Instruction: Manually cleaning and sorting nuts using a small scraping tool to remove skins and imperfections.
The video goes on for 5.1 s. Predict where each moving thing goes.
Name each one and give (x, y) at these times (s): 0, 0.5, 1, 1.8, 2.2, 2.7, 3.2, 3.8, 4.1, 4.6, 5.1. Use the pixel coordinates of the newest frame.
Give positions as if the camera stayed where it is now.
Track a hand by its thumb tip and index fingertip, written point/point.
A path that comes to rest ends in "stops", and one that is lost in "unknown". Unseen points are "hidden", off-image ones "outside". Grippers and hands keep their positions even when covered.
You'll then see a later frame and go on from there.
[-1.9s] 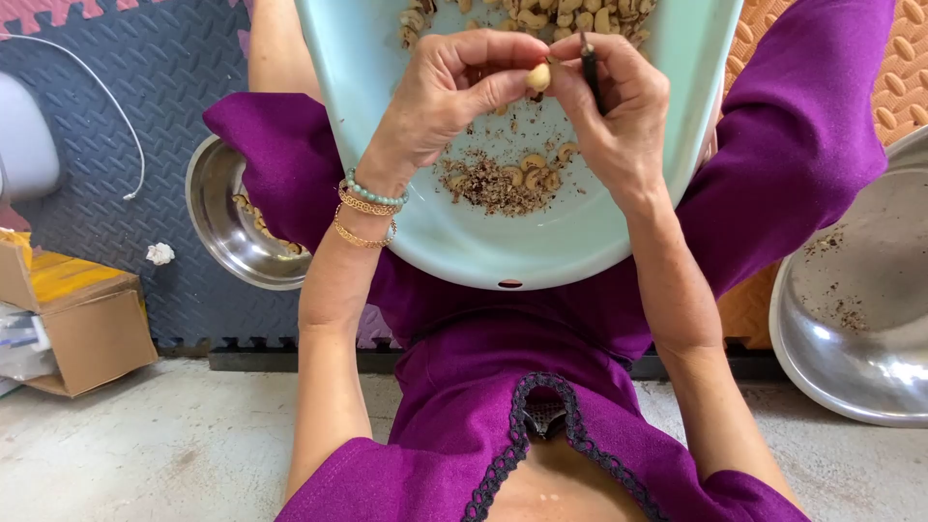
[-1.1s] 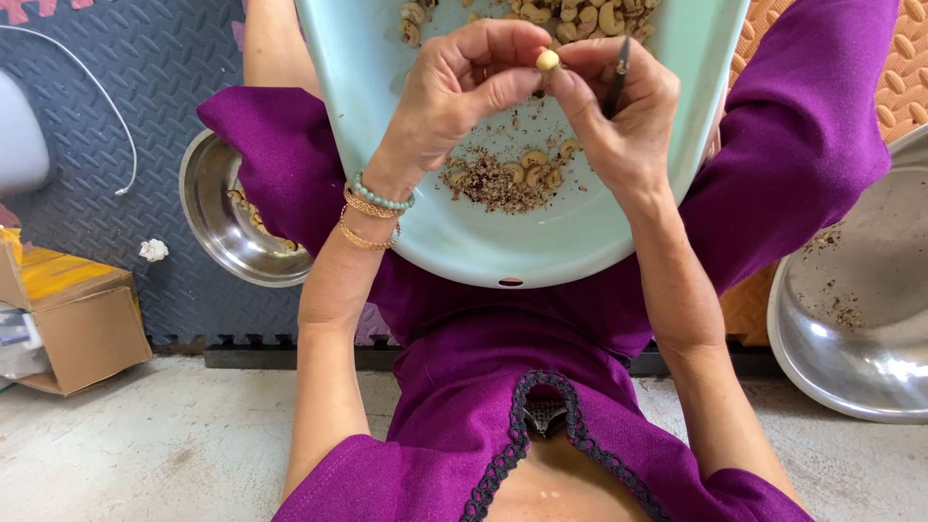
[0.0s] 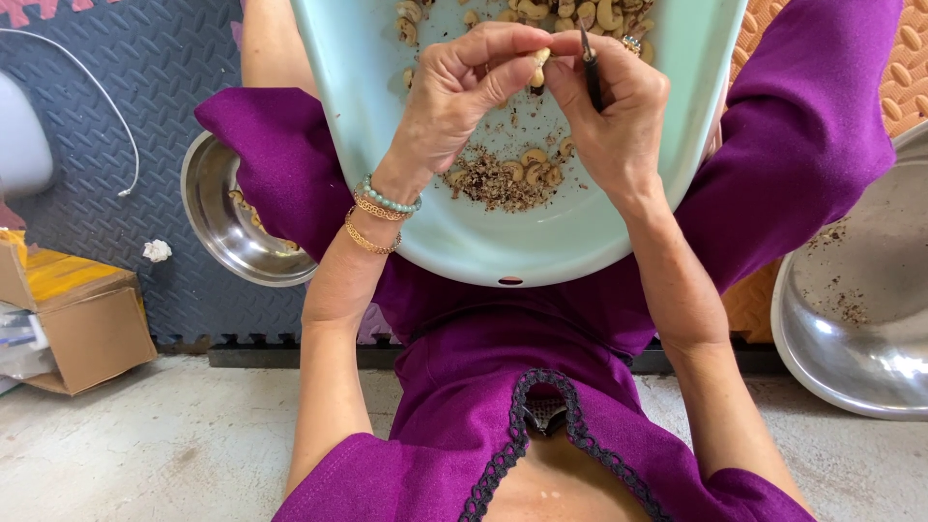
small black-handled scraping knife: (593, 78) (596, 82) (553, 80) (538, 92) (537, 94) (541, 89) (540, 86) (534, 84) (530, 87) (539, 83) (544, 77)
pale cashew nut: (538, 67) (542, 66) (515, 53) (512, 58) (508, 64) (505, 62) stops
left hand: (532, 78)/(539, 41) (535, 92)/(540, 41) (504, 83)/(513, 27) (512, 97)/(512, 38) (511, 102)/(508, 47) (504, 103)/(504, 47) (506, 98)/(503, 41) (497, 97)/(500, 42) (499, 99)/(501, 42) (502, 94)/(500, 43) (509, 100)/(499, 40)
right hand: (543, 68)/(550, 40) (545, 69)/(558, 34) (545, 80)/(540, 72) (530, 89)/(528, 80) (525, 94)/(526, 81) (520, 88)/(529, 72) (520, 84)/(532, 67) (518, 86)/(523, 79) (529, 91)/(511, 98) (518, 84)/(528, 68) (532, 81)/(536, 68)

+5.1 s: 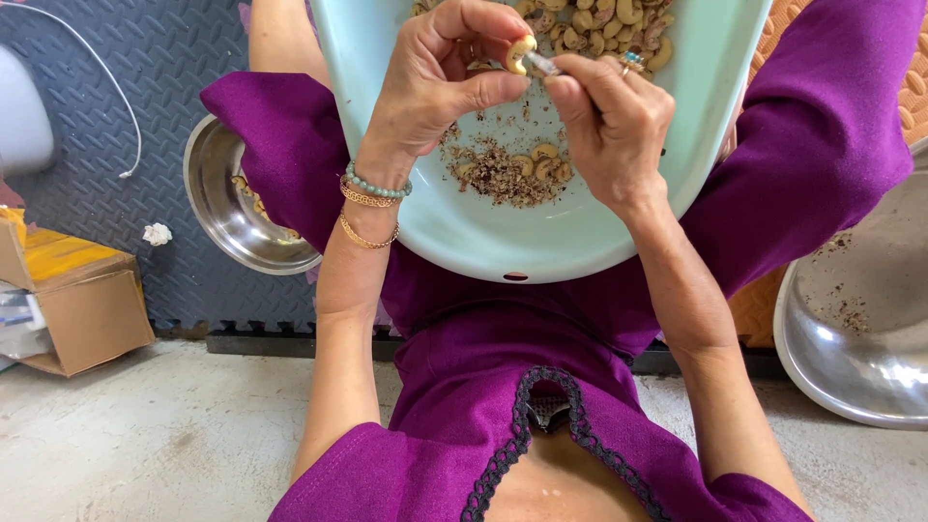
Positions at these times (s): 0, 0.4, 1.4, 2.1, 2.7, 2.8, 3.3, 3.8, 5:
small black-handled scraping knife: (558, 74) (549, 81) (542, 71) (540, 71) (553, 42) (558, 45) (543, 63) (559, 45) (554, 41)
pale cashew nut: (518, 54) (515, 52) (503, 46) (502, 44) (506, 46) (499, 36) (504, 37) stops
left hand: (523, 96)/(515, 34) (521, 96)/(510, 37) (507, 87)/(499, 28) (509, 90)/(496, 28) (510, 83)/(500, 26) (499, 74)/(493, 16) (505, 75)/(500, 15) (503, 71)/(501, 9) (510, 72)/(503, 18)
right hand: (546, 77)/(550, 64) (534, 82)/(542, 67) (526, 75)/(533, 59) (525, 75)/(532, 59) (538, 37)/(550, 25) (540, 44)/(551, 29) (523, 65)/(533, 48) (544, 46)/(552, 31) (543, 30)/(555, 11)

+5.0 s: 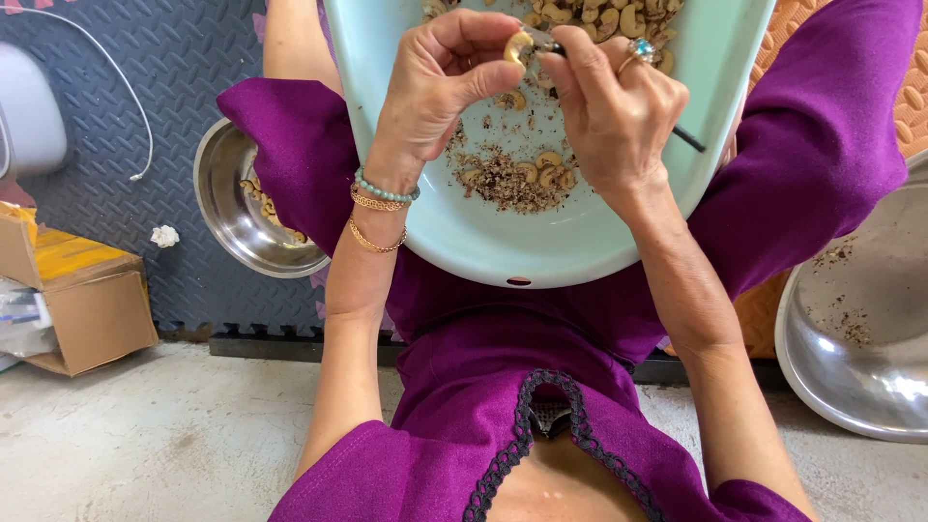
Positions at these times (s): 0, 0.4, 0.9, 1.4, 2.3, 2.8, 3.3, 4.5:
small black-handled scraping knife: (560, 51) (553, 44) (540, 52) (536, 56) (532, 65) (545, 55) (538, 59) (539, 62)
left hand: (517, 80)/(511, 28) (492, 48)/(505, 8) (495, 59)/(504, 11) (500, 65)/(505, 16) (506, 75)/(505, 22) (517, 77)/(507, 23) (511, 80)/(513, 24) (504, 71)/(510, 20)
right hand: (549, 41)/(561, 23) (550, 54)/(546, 46) (543, 60)/(531, 60) (536, 64)/(523, 76) (537, 70)/(520, 93) (543, 64)/(539, 57) (543, 66)/(524, 80) (544, 70)/(528, 84)

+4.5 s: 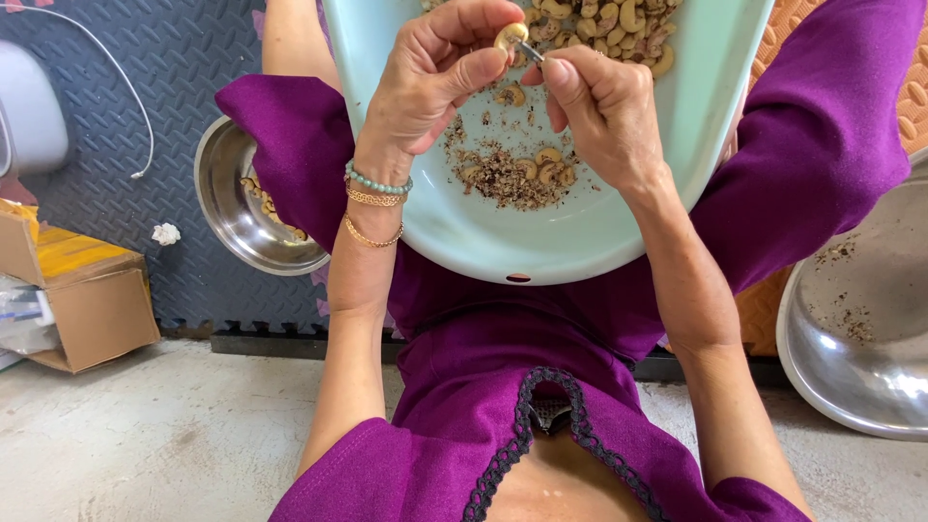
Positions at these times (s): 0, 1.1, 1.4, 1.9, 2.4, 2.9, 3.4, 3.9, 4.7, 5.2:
small black-handled scraping knife: (538, 58) (535, 61) (554, 69) (547, 65) (579, 72) (560, 72) (549, 56) (577, 58) (604, 36) (589, 59)
pale cashew nut: (509, 38) (514, 42) (514, 34) (513, 36) (518, 45) (519, 32) (520, 31) (521, 43) (515, 38) (537, 46)
left hand: (502, 67)/(507, 15) (510, 73)/(514, 21) (514, 68)/(514, 12) (510, 73)/(507, 18) (507, 68)/(519, 21) (514, 68)/(513, 6) (516, 63)/(516, 11) (518, 67)/(525, 24) (507, 62)/(519, 11) (533, 57)/(529, 38)
right hand: (543, 66)/(527, 80) (541, 62)/(526, 93) (532, 69)/(540, 60) (533, 62)/(546, 52) (532, 64)/(551, 25) (529, 68)/(531, 54) (539, 53)/(544, 31) (532, 55)/(540, 26) (556, 48)/(562, 35) (537, 64)/(544, 28)

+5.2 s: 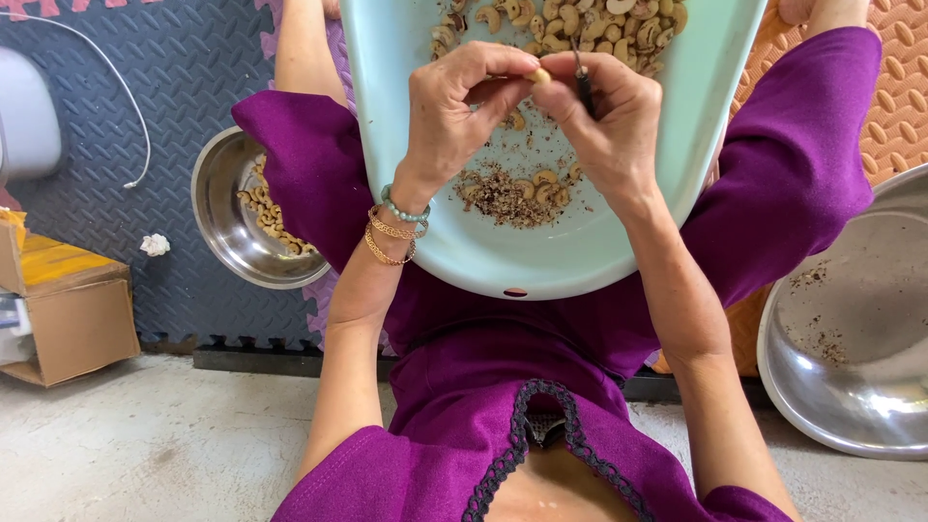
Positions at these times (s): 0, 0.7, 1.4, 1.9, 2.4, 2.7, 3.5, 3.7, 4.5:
small black-handled scraping knife: (584, 90) (605, 74) (598, 77) (559, 88) (551, 97) (549, 98) (579, 104) (582, 98) (549, 88)
pale cashew nut: (538, 77) (544, 84) (541, 85) (528, 76) (521, 84) (516, 85) (520, 91) (514, 91) (511, 73)
left hand: (534, 87)/(533, 70) (531, 104)/(538, 69) (534, 109)/(543, 64) (524, 101)/(531, 55) (518, 107)/(528, 65) (514, 108)/(521, 69) (510, 105)/(525, 64) (514, 108)/(511, 63) (500, 89)/(507, 52)
right hand: (537, 92)/(544, 61) (559, 70)/(552, 64) (551, 73)/(556, 66) (549, 89)/(551, 73) (538, 101)/(540, 80) (538, 103)/(538, 83) (530, 111)/(542, 86) (537, 111)/(546, 84) (539, 93)/(536, 76)

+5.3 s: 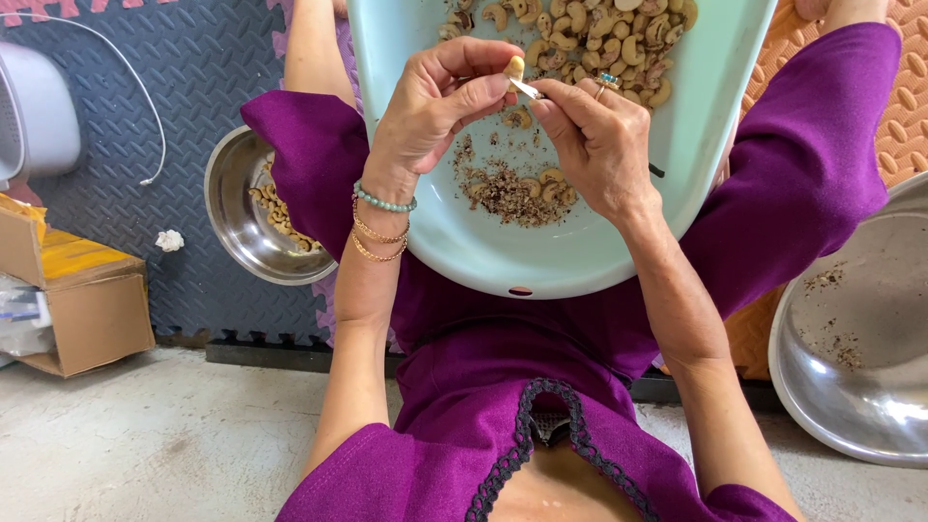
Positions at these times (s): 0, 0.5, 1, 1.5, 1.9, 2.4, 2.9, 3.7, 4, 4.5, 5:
small black-handled scraping knife: (545, 99) (548, 95) (547, 96) (546, 97) (548, 95) (548, 99) (662, 38) (673, 31) (636, 39) (624, 75) (580, 73)
pale cashew nut: (513, 74) (513, 79) (511, 73) (513, 70) (512, 76) (512, 72) (241, 188) hidden hidden hidden hidden
pale cashew nut: hidden hidden hidden hidden hidden hidden hidden hidden (582, 18) (568, 43) (561, 27)
left hand: (502, 87)/(511, 48) (500, 91)/(509, 63) (494, 83)/(505, 42) (495, 79)/(507, 44) (496, 87)/(507, 53) (494, 81)/(503, 47) (239, 200)/(227, 178) outside (571, 40)/(590, 5) (554, 72)/(560, 33) (541, 60)/(541, 26)
right hand: (534, 101)/(532, 82) (534, 96)/(537, 76) (537, 98)/(537, 79) (535, 99)/(534, 80) (536, 95)/(538, 77) (534, 99)/(534, 81) (657, 52)/(628, 38) (667, 46)/(636, 33) (617, 54)/(625, 18) (593, 64)/(595, 29) (573, 74)/(577, 53)

